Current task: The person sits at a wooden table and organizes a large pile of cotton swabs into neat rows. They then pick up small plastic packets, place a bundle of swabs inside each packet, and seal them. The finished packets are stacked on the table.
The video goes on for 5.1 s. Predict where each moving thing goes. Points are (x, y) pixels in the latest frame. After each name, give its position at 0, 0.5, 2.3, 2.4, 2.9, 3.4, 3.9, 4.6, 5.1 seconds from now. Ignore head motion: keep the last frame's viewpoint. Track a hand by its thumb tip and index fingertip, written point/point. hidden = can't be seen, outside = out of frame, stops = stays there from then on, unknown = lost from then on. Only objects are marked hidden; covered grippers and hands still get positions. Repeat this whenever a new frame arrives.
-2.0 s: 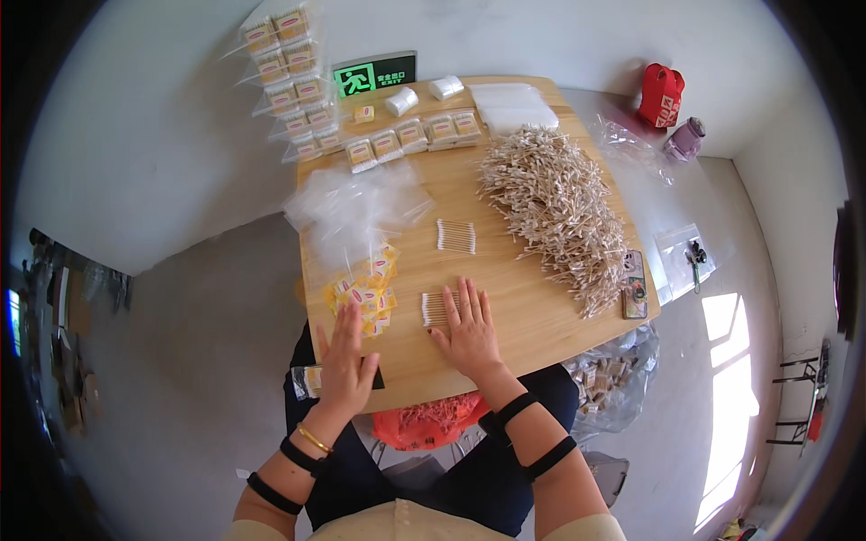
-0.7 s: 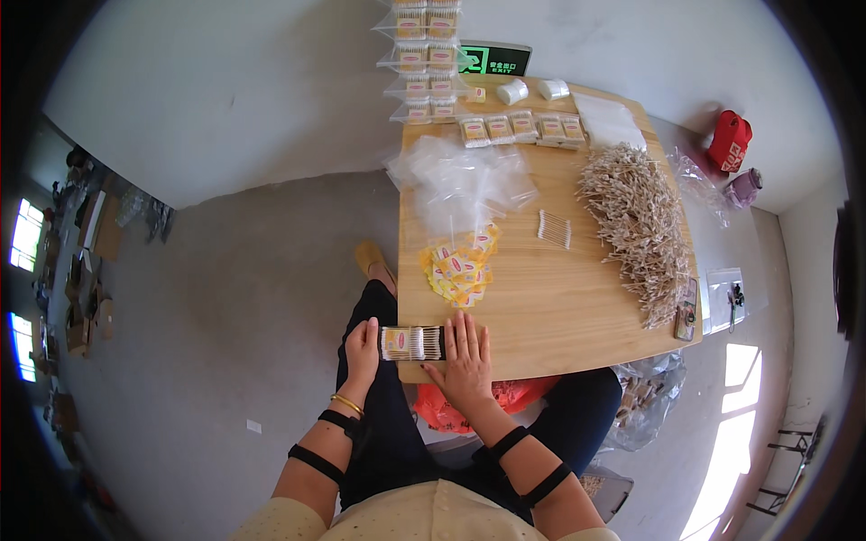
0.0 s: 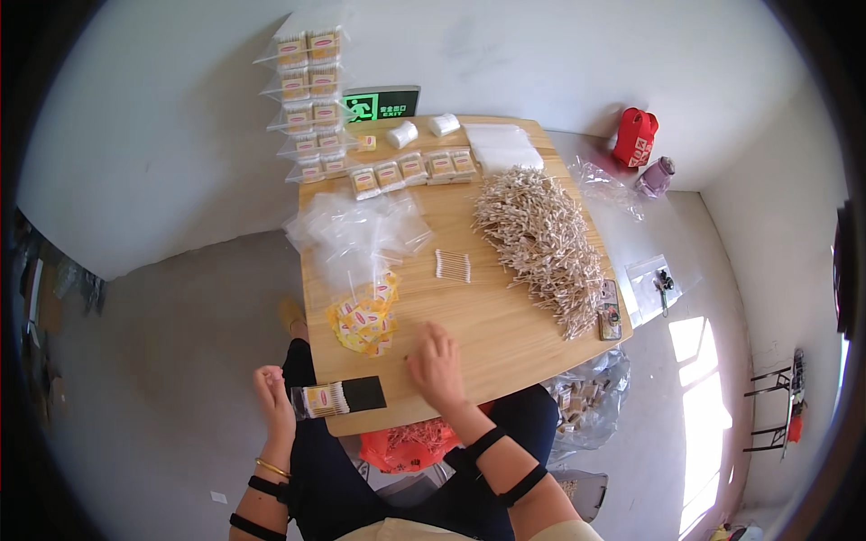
row of cotton swabs: (452, 266) (452, 266) (449, 265) (449, 265) (449, 264) (447, 266) (442, 290) (456, 322) (457, 320)
left hand: (280, 373)/(283, 373) (443, 313)/(435, 288) unknown
right hand: (403, 361)/(418, 326) (441, 313)/(455, 279) (444, 292)/(448, 267) (445, 291)/(448, 266) (447, 280)/(449, 259) (451, 269)/(448, 253) (448, 299)/(444, 280) (473, 329)/(470, 303) (481, 336)/(480, 312)

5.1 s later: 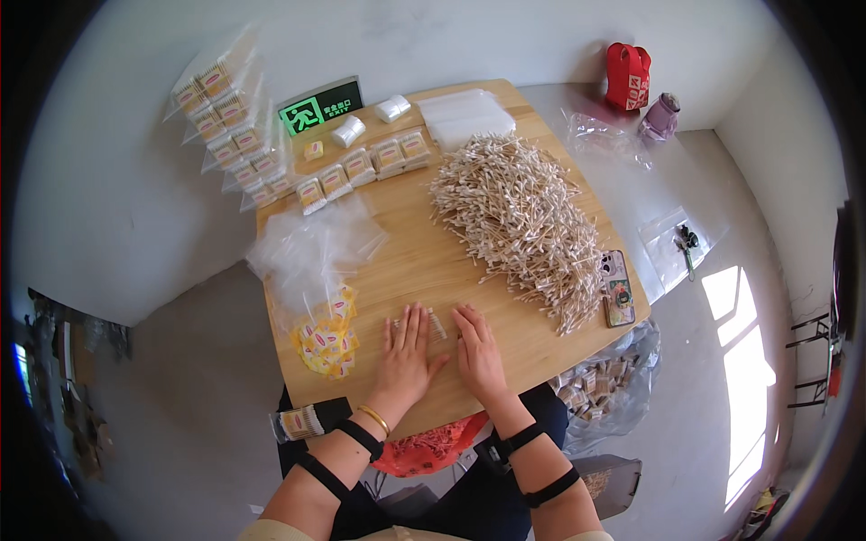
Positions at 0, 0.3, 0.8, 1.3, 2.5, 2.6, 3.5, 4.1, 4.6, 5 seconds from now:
small clear plastic packet with yellow label: (296, 423) (296, 423) (296, 423) (296, 423) (322, 413) (321, 414) (319, 416) (318, 410) (301, 414) (282, 419)
row of cotton swabs: (425, 327) (426, 329) (418, 334) (419, 328) (340, 409) (338, 410) hidden hidden hidden hidden
left hand: (447, 356)/(422, 310) (445, 357)/(422, 311) (423, 357)/(387, 317) (436, 350)/(404, 310) (293, 392)/(315, 409) (292, 392)/(314, 409) (288, 399)/(298, 413) (310, 407)/(310, 402) (308, 410)/(307, 403) (283, 415)/(283, 408)
right hand: (461, 339)/(457, 313) (449, 340)/(451, 311) (422, 354)/(433, 306) (417, 353)/(427, 306) (349, 424)/(342, 388) (344, 426)/(339, 389) (325, 437)/(329, 390) (342, 418)/(336, 386) (329, 433)/(318, 414) (302, 420)/(306, 415)

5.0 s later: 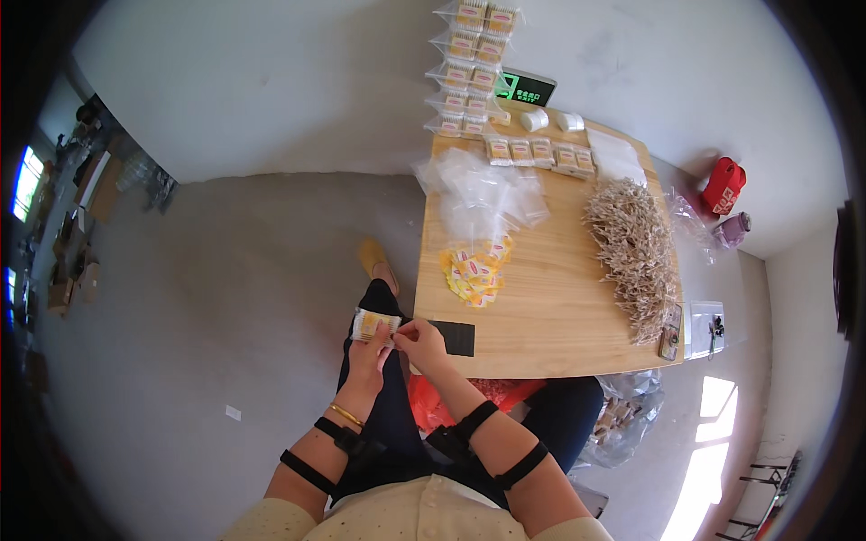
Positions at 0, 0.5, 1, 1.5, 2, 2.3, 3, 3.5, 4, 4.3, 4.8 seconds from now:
small clear plastic packet with yellow label: (375, 327) (384, 315) (490, 329) (521, 365) (492, 350) (475, 344) (467, 344) (465, 341) (450, 342) (444, 344) (451, 349)
left hand: (381, 324)/(378, 318) (383, 309)/(388, 300) (460, 338)/(459, 299) (504, 366)/(514, 350) (479, 349)/(482, 341) (462, 333)/(463, 332) (454, 335)/(455, 334) (454, 330)/(452, 329) (439, 334)/(428, 333) (444, 342)/(442, 327) (460, 363)/(463, 345)
right hand: (393, 336)/(398, 333) (413, 326)/(416, 324) (503, 340)/(511, 334) (525, 374)/(534, 353) (502, 349)/(500, 338) (489, 336)/(488, 332) (484, 335)/(486, 333) (479, 333)/(482, 332) (455, 340)/(467, 343) (453, 348)/(463, 350) (464, 352)/(465, 348)

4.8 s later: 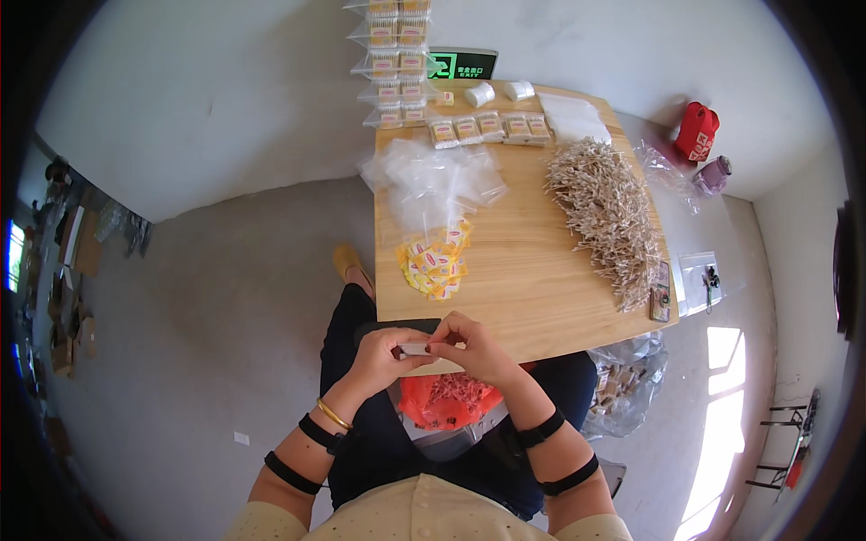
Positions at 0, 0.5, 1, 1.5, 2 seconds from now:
small clear plastic packet with yellow label: (414, 349) (415, 352) (428, 347) (436, 358) (488, 333)
left hand: (429, 360)/(428, 342) (438, 363)/(436, 350) (444, 373)/(445, 360) (438, 383)/(446, 366) (473, 385)/(466, 334)
right hand: (429, 349)/(430, 344) (427, 352)/(433, 346) (431, 323)/(437, 327) (450, 318)/(445, 337) (517, 299)/(503, 315)

